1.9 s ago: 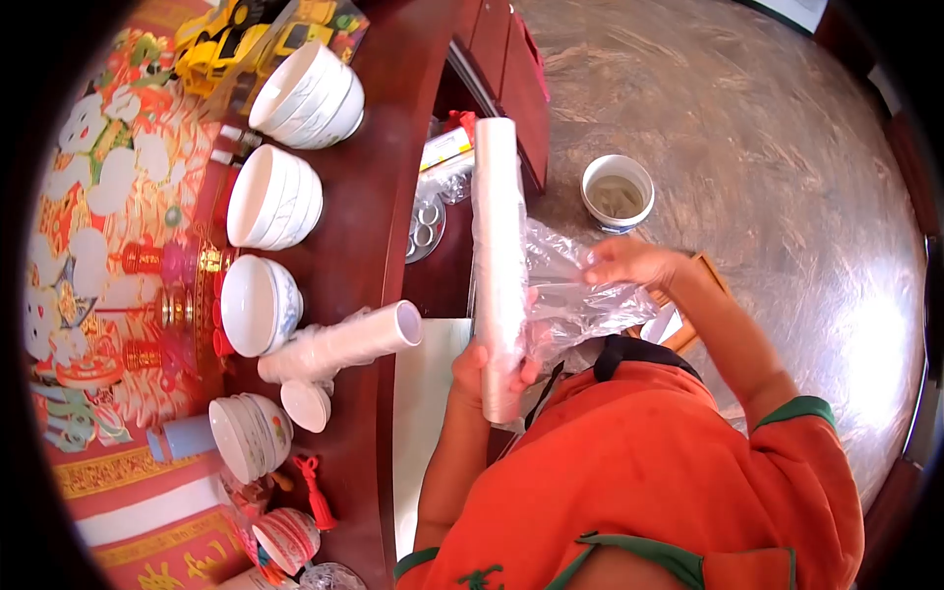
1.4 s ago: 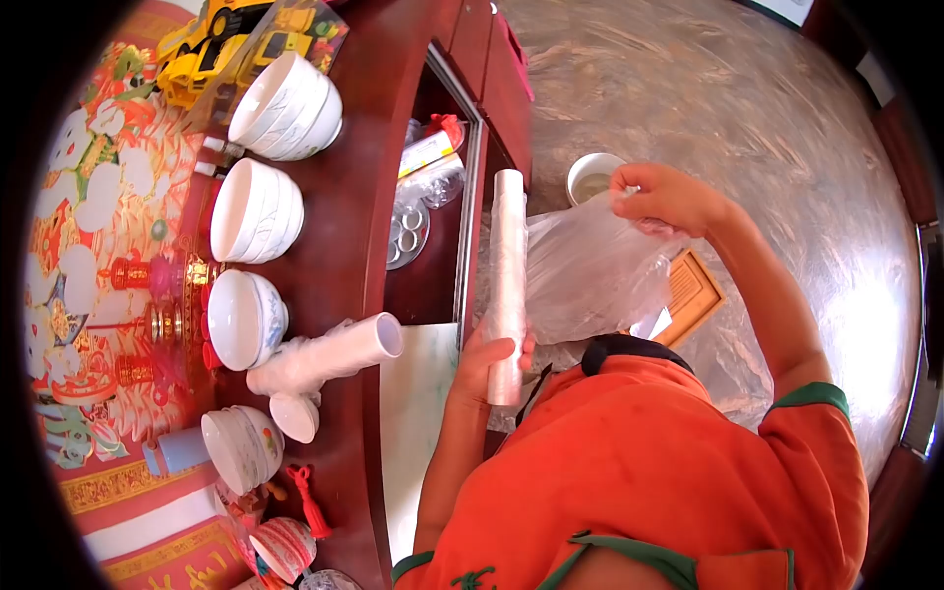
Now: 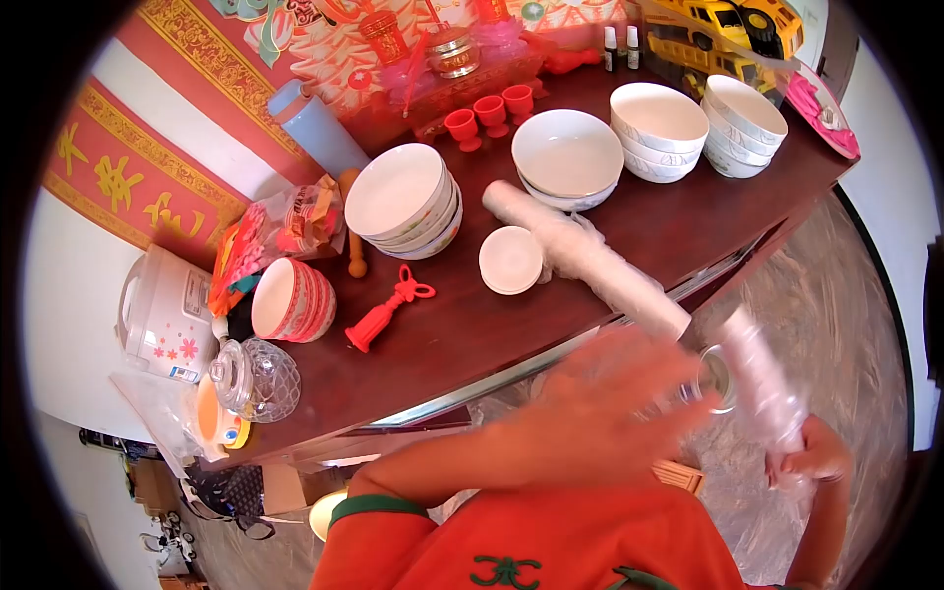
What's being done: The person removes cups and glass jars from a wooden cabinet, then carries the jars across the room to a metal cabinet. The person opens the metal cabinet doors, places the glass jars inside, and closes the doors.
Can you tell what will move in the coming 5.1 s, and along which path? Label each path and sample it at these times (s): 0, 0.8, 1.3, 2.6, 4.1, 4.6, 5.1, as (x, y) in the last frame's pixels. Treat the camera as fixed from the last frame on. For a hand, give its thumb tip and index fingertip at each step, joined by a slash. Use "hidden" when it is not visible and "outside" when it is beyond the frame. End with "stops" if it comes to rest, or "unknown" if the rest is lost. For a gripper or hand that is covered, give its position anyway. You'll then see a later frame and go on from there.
roll of clear plastic wrap: (764, 383) (602, 282) (531, 265) (553, 266) stops
small white bowl: (510, 260) (469, 282) (456, 287) hidden hidden hidden (444, 289)
orange and white pack of food bags: hidden hidden hidden (711, 228) (771, 363) (796, 360) (777, 415)
roll of clear plastic bags with loose end: (701, 255) (701, 255) (701, 255) (701, 255) (687, 238) (705, 312) (716, 414)
left hand: (663, 431)/(702, 388) (497, 301)/(452, 246) (471, 314)/(438, 256) (681, 379)/(682, 365) (696, 243)/(694, 253) (691, 377)/(686, 368) (625, 519)/(656, 497)
right hand: (784, 475)/(761, 435) (608, 308)/(614, 302) (496, 246)/(537, 263) (726, 250)/(726, 232) (745, 425)/(751, 416) (764, 418)/(767, 407) (750, 482)/(738, 454)

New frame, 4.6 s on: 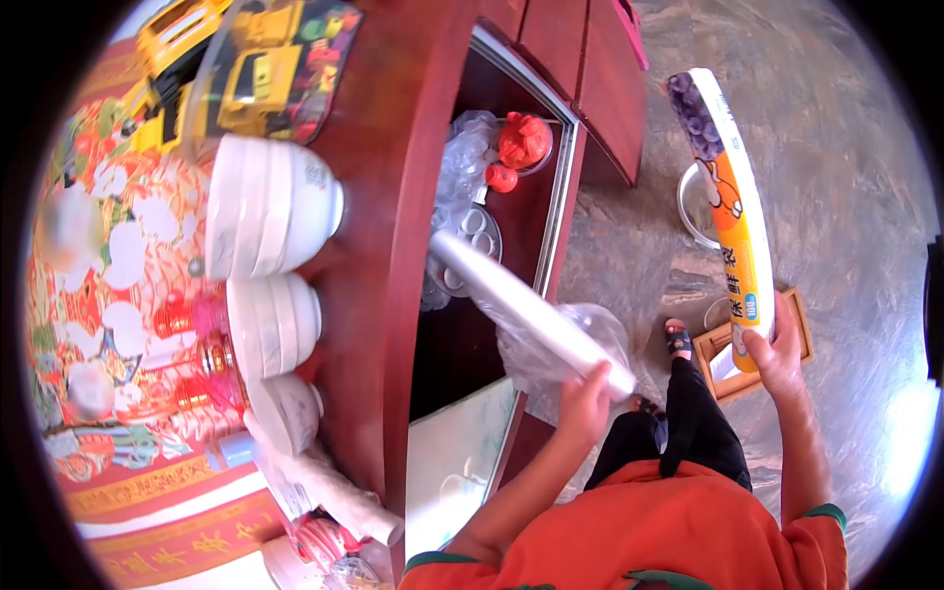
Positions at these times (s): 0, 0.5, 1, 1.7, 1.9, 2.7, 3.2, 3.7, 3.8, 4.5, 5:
orange and white pack of food bags: (733, 214) (707, 400) (452, 559) (312, 457) (308, 453) (292, 442) (271, 435) (292, 469) (298, 486) stops
roll of clear plastic bags with loose end: (531, 313) (522, 536) outside outside outside (330, 567) (336, 581) (350, 572) (350, 572) hidden hidden
clear tub with red bag: (524, 142) (524, 142) (524, 142) (524, 142) (524, 142) (524, 142) (524, 142) (524, 142) (524, 142) (524, 141) (576, 152)
left hand: (605, 365)/(599, 349) outside/(589, 564) outside outside outside/(377, 589) (353, 562)/(358, 548) (376, 581)/(352, 571) (523, 534)/(514, 530) (556, 477)/(545, 466) (524, 158)/(534, 170) (565, 190)/(569, 176)
right hand: (748, 334)/(751, 294) (709, 520)/(701, 458) outside (329, 566)/(340, 532) (316, 559)/(324, 524) (321, 540)/(299, 508) (331, 534)/(301, 505) (354, 573)/(321, 543) outside/(336, 572) (648, 319)/(638, 303) (668, 212)/(681, 162)

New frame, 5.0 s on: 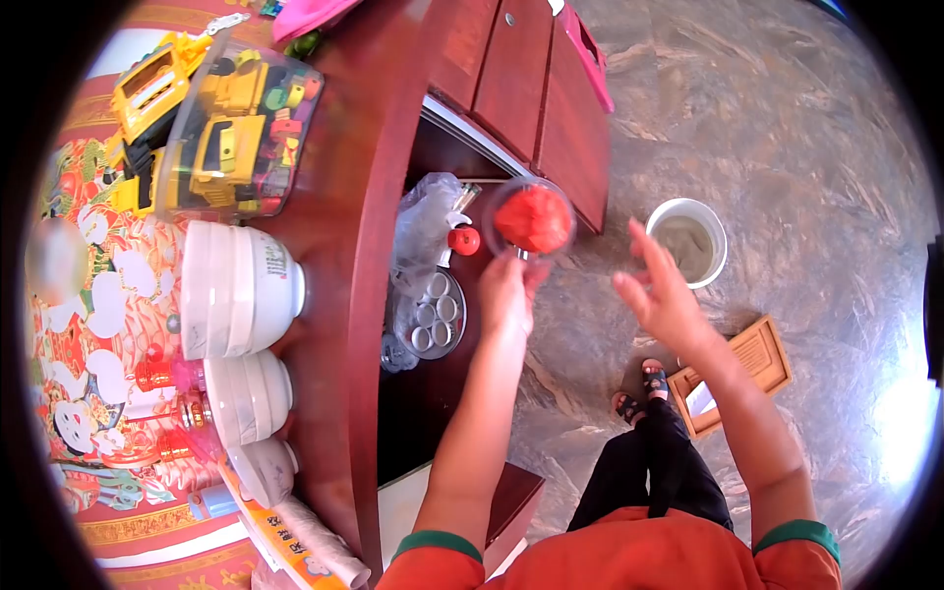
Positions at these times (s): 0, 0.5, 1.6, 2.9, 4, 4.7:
clear tub with red bag: (531, 220) (526, 129) (339, 75) stops
translucent white plastic bag: (426, 221) (426, 221) (406, 218) (466, 233) (607, 366) (651, 377)
left hand: (521, 258)/(525, 243) (473, 214)/(504, 178) (382, 245)/(376, 241) (395, 237)/(424, 203) (608, 405)/(621, 395) (398, 273)/(400, 276)
right hand: (620, 278)/(634, 225) (616, 92)/(576, 72) (625, 219)/(609, 212) (584, 230)/(542, 274) (662, 368)/(673, 326) (659, 395)/(658, 379)

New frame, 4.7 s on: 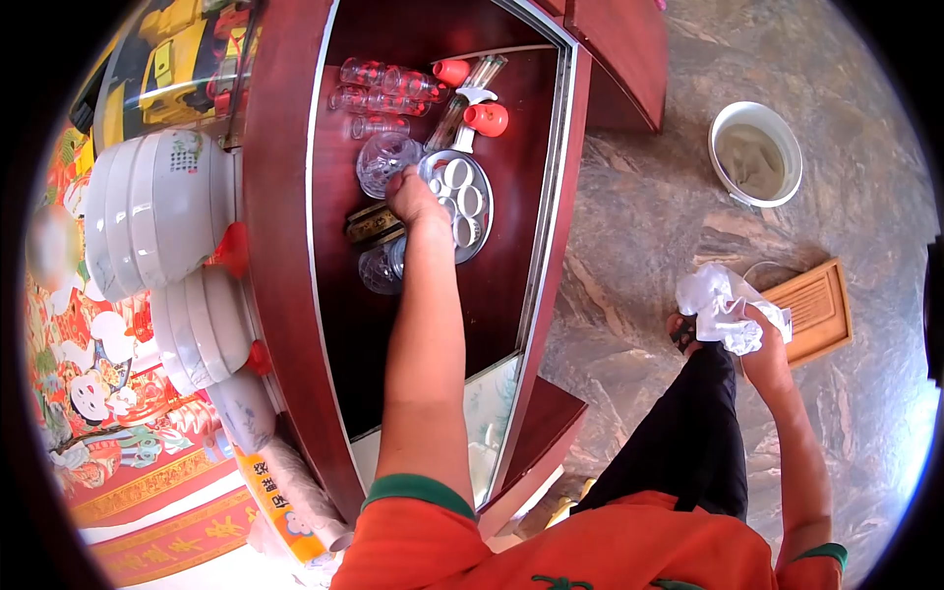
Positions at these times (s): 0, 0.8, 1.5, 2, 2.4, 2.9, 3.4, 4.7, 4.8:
translucent white plastic bag: (727, 307) (724, 301) (653, 210) (713, 276) (730, 274) (702, 272) (725, 306) (713, 259) (713, 266)
stack of small red cups: (487, 119) (481, 107) (566, 126) (678, 268) (696, 246) (708, 212) (730, 276) (710, 221) (709, 227)
small red cup: (451, 71) (451, 71) (451, 71) (451, 71) (451, 71) (451, 71) (465, 67) (708, 217) (703, 228)
left hand: (408, 164)/(410, 168) (501, 111)/(469, 103) (522, 142)/(547, 117) (678, 280)/(674, 257) (704, 270)/(690, 252) (636, 133)/(612, 88) (479, 69)/(447, 70) (712, 245)/(688, 198) (707, 256)/(689, 210)
right hand: (734, 333)/(735, 311) (731, 321)/(734, 297) (669, 231)/(666, 216) (720, 273)/(709, 280) (736, 297)/(721, 282) (714, 215)/(691, 211) (734, 274)/(720, 271) (724, 203)/(697, 217) (729, 210)/(702, 223)

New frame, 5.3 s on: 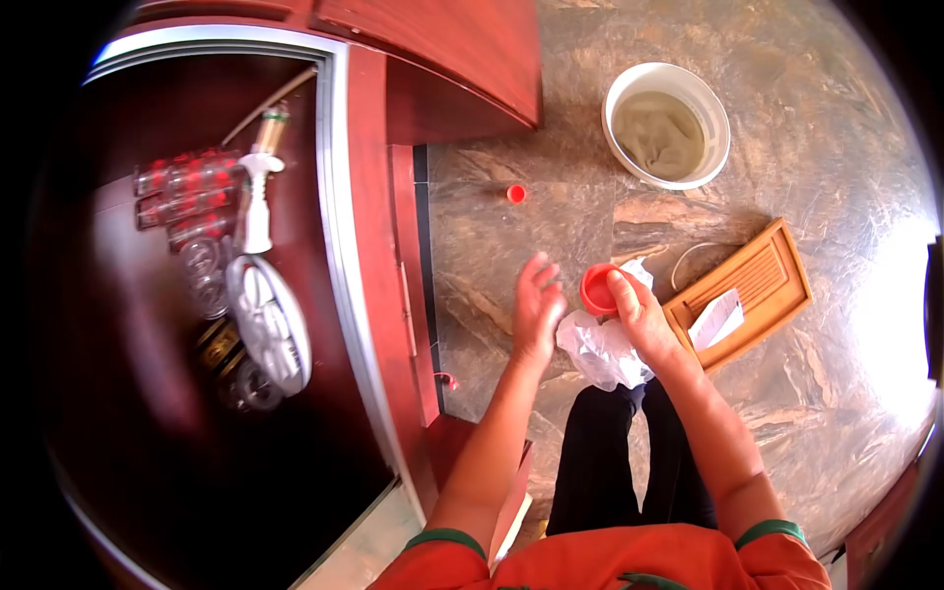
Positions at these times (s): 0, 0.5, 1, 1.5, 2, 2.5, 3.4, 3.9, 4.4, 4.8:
translucent white plastic bag: (602, 342) (598, 263) (575, 187) stops
stack of small red cups: (600, 289) (592, 227) (586, 187) (574, 238) (444, 467) (342, 479) (342, 492) (342, 482) (338, 471) (338, 468)
small red cup: (516, 193) (516, 193) (532, 181) hidden hidden hidden hidden hidden hidden hidden
white plastic plunger tool: (258, 199) (258, 199) (258, 199) (258, 199) (258, 199) (255, 216) (58, 333) hidden hidden hidden
left hand: (565, 294)/(538, 256) (532, 222)/(528, 214) (541, 203)/(535, 195) (583, 268)/(574, 254) (481, 460)/(462, 489) (363, 464)/(337, 483) (370, 481)/(344, 493) (365, 472)/(337, 485) (361, 458)/(331, 474) unknown
right hand: (611, 275)/(595, 280) (593, 219)/(589, 218) (587, 179)/(588, 181) (592, 205)/(564, 230) (410, 359)/(383, 303) (268, 212)/(246, 207) (113, 390)/(46, 343) unknown

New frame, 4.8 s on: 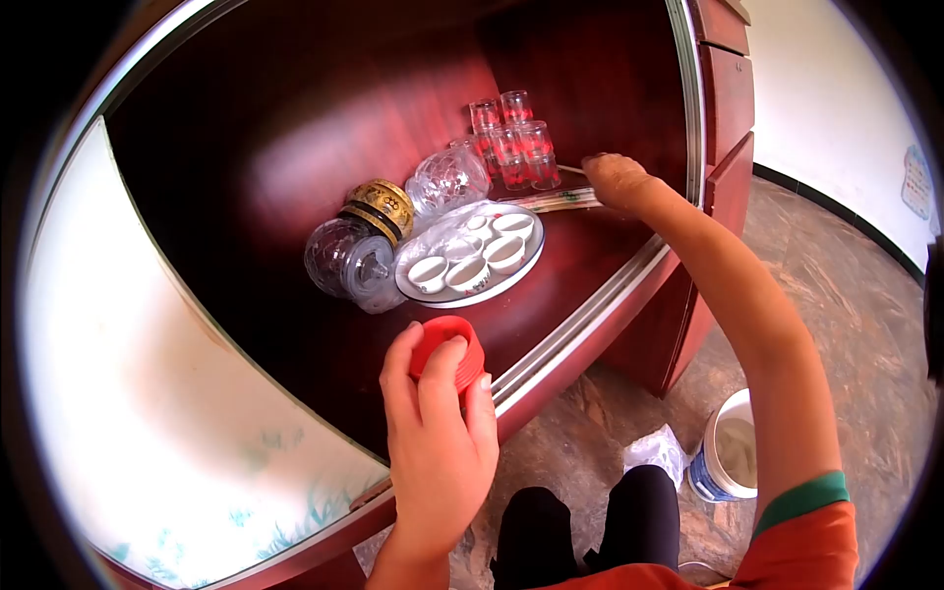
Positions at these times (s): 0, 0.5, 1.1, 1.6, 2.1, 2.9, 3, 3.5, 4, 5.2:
stack of small red cups: (447, 354) (448, 352) (448, 352) (449, 351) (447, 353) (482, 379) (485, 386) (602, 475) (636, 490) (497, 366)
bundle of wrapped chopsticks: (561, 199) (561, 199) (561, 199) (555, 199) (633, 143) (634, 529) (644, 511) (642, 475) (651, 470) outside
right hand: (598, 185)/(593, 181) (613, 188)/(611, 184) (586, 175)/(583, 172) (583, 211)/(576, 206) (617, 151)/(628, 152) (620, 551)/(616, 554) (635, 526)/(634, 531) (639, 487)/(626, 488) (650, 484)/(632, 483) unknown

